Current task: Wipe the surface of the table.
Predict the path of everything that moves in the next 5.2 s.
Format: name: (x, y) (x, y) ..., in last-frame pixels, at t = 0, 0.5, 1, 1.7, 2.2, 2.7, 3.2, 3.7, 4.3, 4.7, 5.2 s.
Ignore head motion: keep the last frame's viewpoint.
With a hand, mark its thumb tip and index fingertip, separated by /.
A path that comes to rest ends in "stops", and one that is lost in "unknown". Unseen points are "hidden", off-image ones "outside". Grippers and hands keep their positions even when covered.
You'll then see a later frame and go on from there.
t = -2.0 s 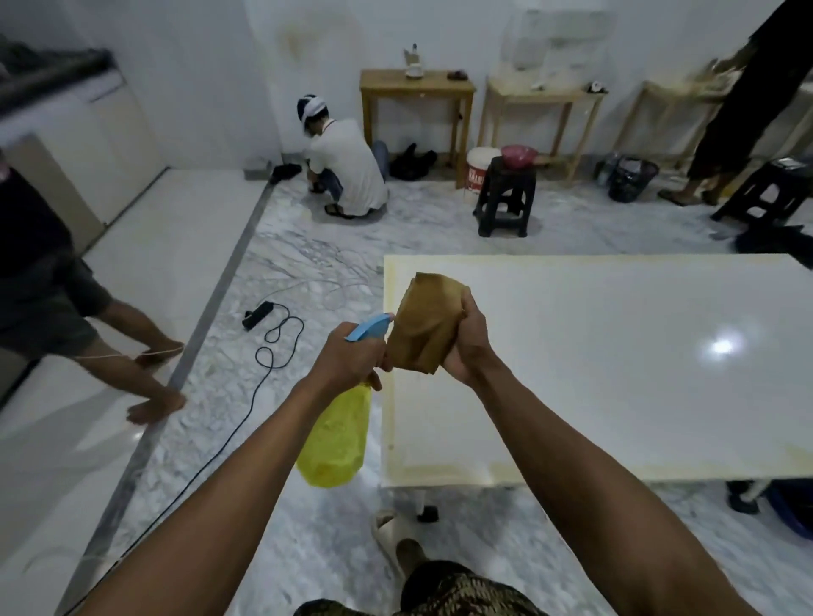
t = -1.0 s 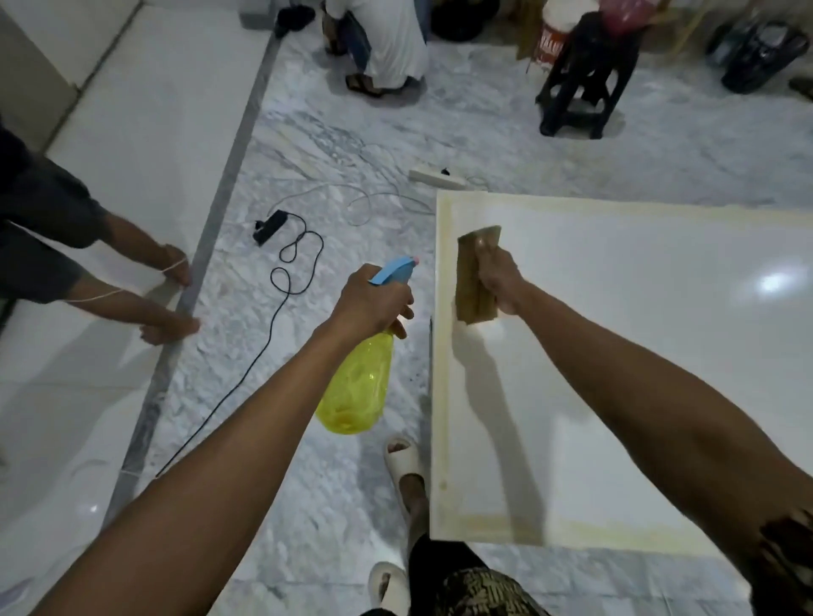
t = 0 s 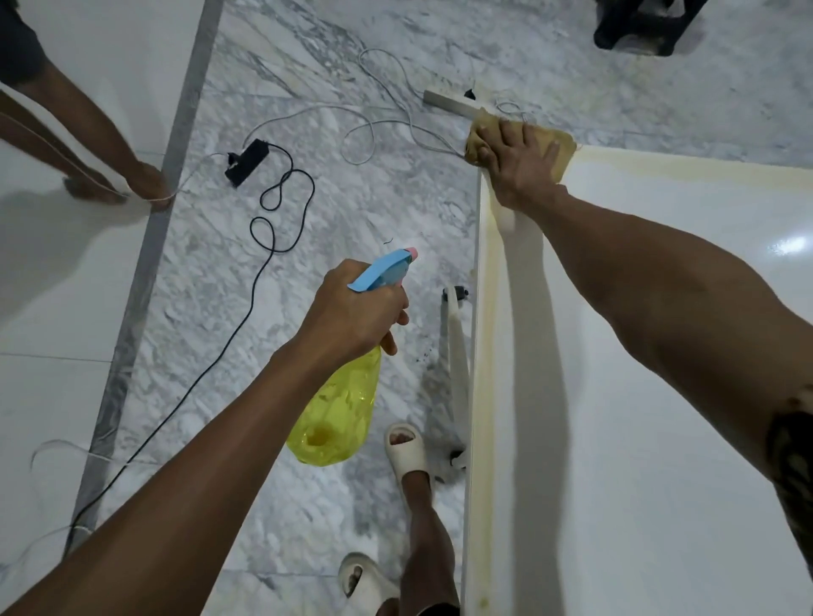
yellow spray bottle with blue trigger: (343, 384) (325, 433) outside outside outside outside (335, 353) (352, 279) (333, 312) (326, 350) (333, 514)
brown folded cloth: (521, 147) (513, 200) (504, 404) outside outside (459, 571) (486, 223) (510, 145) (505, 154) (498, 200) (502, 331)
left hand: (396, 298)/(401, 307) (380, 338)/(393, 345) (412, 593)/(422, 556) outside outside outside (410, 264)/(414, 267) (401, 209)/(406, 220) (373, 245)/(378, 248) (369, 277)/(377, 278) (392, 446)/(403, 437)
right hand: (486, 150)/(482, 130) (482, 212)/(476, 190) (470, 427)/(461, 389) outside outside (580, 548)/(448, 497) (527, 162)/(488, 195) (455, 167)/(476, 139) (480, 149)/(515, 118) (474, 201)/(509, 161) (473, 327)/(513, 288)

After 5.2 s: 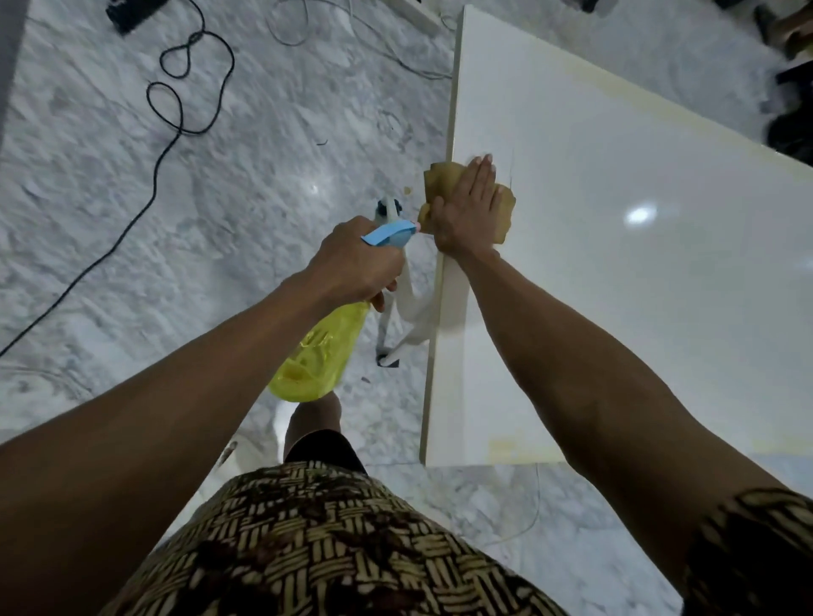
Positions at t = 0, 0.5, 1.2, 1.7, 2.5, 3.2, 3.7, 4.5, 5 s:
yellow spray bottle with blue trigger: (328, 333) (310, 480) (294, 571) (323, 606) (499, 522) outside outside outside outside
brown folded cloth: (467, 203) (456, 332) (443, 455) (569, 461) (564, 344) (541, 484) (544, 420) (438, 434) (469, 437)
left hand: (392, 267)/(393, 270) (370, 423)/(376, 403) (374, 507)/(381, 491) (443, 537)/(488, 515) (560, 431)/(588, 401) (560, 581)/(557, 568) outside/(543, 590) (547, 613)/(522, 593) (568, 612)/(541, 589)
right hand: (442, 197)/(482, 162) (430, 328)/(469, 293) (411, 464)/(442, 422) (603, 469)/(564, 445) (618, 312)/(536, 313) (568, 457)/(511, 479) (557, 442)/(520, 401) (436, 475)/(398, 449) (470, 466)/(435, 450)

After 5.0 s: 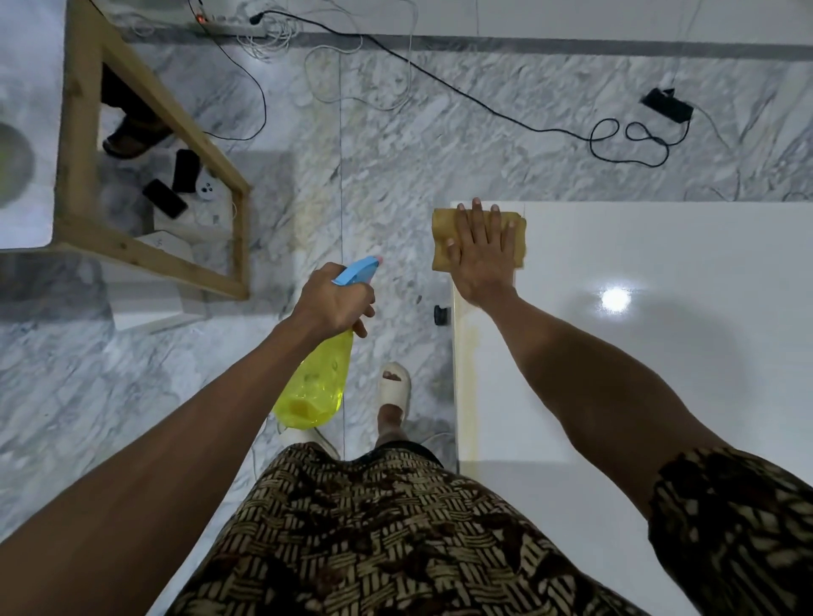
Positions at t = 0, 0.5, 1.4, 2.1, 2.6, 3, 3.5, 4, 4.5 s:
yellow spray bottle with blue trigger: (319, 362) (327, 444) outside outside outside outside outside outside outside
brown folded cloth: (479, 240) (483, 338) (490, 615) outside outside outside outside outside outside
left hand: (365, 297)/(371, 289) (382, 385)/(386, 361) outside outside outside outside outside outside outside
right hand: (457, 241)/(467, 212) (461, 338)/(471, 305) (465, 614)/(483, 574) outside outside outside outside outside outside

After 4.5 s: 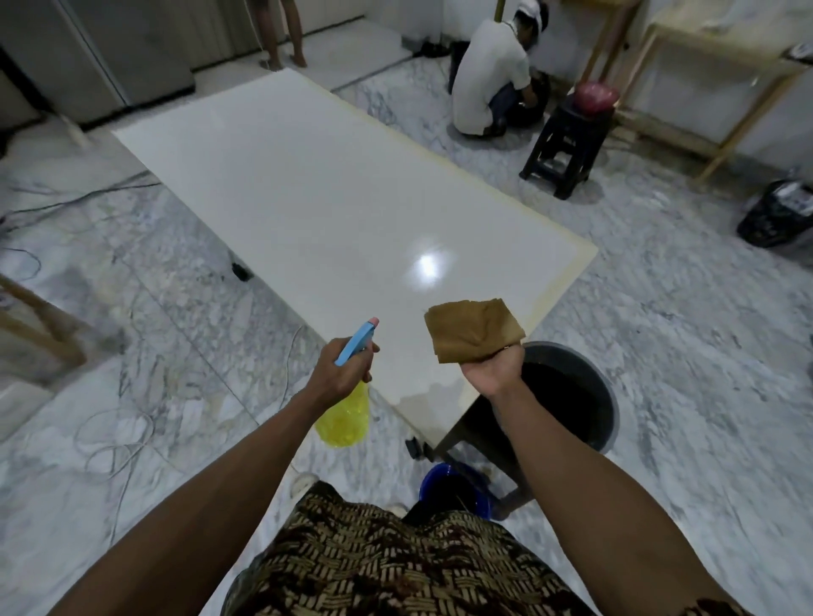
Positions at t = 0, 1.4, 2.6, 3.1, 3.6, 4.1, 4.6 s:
yellow spray bottle with blue trigger: (343, 403) (56, 190) (78, 202) (97, 200) (138, 241) (169, 278) (225, 337)
brown folded cloth: (473, 330) (91, 137) (127, 136) (143, 151) (172, 179) (212, 217) (263, 266)
left hand: (367, 349)/(376, 347) (58, 142)/(72, 158) (73, 175)/(81, 176) (89, 168)/(102, 172) (130, 205)/(144, 209) (164, 241)/(180, 246) (222, 296)/(236, 296)
right hand: (501, 327)/(474, 316) (87, 111)/(85, 136) (110, 138)/(116, 122) (127, 154)/(132, 136) (159, 184)/(163, 165) (199, 222)/(201, 203) (249, 272)/(252, 249)

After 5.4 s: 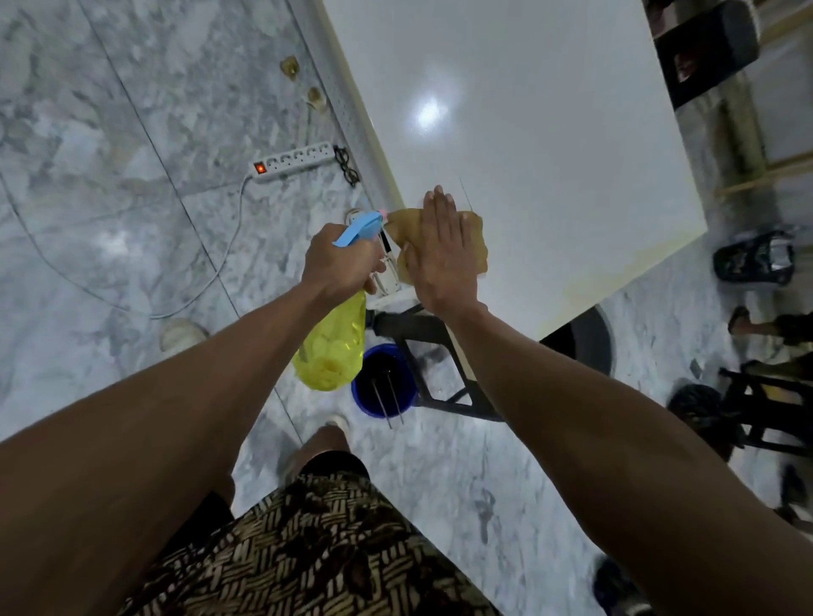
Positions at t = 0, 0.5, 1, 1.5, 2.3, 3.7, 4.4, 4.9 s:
yellow spray bottle with blue trigger: (335, 323) (392, 432) (417, 477) (547, 484) (630, 334) (698, 280) (649, 281) (613, 310)
brown folded cloth: (437, 241) (472, 323) (509, 382) (656, 415) (689, 325) (723, 213) (697, 219) (660, 252)
left hand: (369, 254)/(379, 265) (419, 373)/(426, 376) (455, 410)/(462, 410) (620, 424)/(679, 377) (753, 329)/(706, 318) (759, 245)/(726, 239) (712, 247)/(673, 226) (680, 278)/(645, 256)
right hand: (414, 242)/(432, 204) (449, 334)/(459, 293) (500, 397)/(512, 356) (699, 434)/(656, 402) (756, 322)/(689, 300) (705, 212)/(707, 198) (682, 221)/(674, 208) (640, 260)/(643, 239)

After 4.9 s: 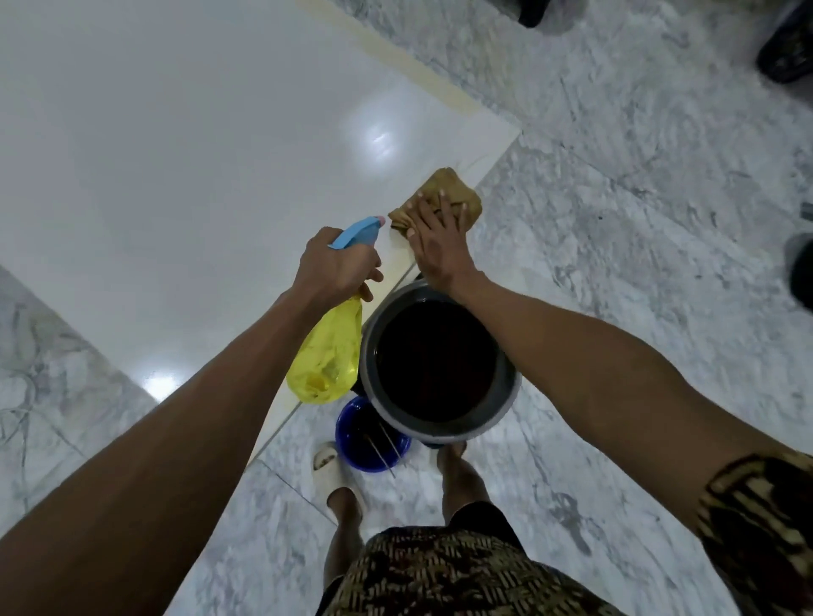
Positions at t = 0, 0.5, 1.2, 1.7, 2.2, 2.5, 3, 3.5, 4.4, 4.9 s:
yellow spray bottle with blue trigger: (330, 333) (190, 432) (94, 532) outside outside outside outside (349, 509) (404, 287) (434, 230)
brown folded cloth: (437, 205) (353, 296) (306, 353) (251, 422) outside (49, 560) (333, 531) (532, 380) (533, 193) (573, 136)
left hand: (371, 260)/(370, 242) (225, 361)/(253, 323) (120, 455)/(162, 393) (115, 524)/(145, 471) outside outside outside/(226, 572) (409, 438)/(458, 388) (482, 206)/(480, 207) (481, 152)/(500, 125)
right hand: (415, 230)/(412, 203) (326, 325)/(331, 297) (276, 382)/(281, 351) (218, 468)/(228, 429) outside (89, 553)/(80, 536) (364, 547)/(354, 492) (579, 379)/(530, 361) (572, 174)/(532, 184) (578, 115)/(573, 128)

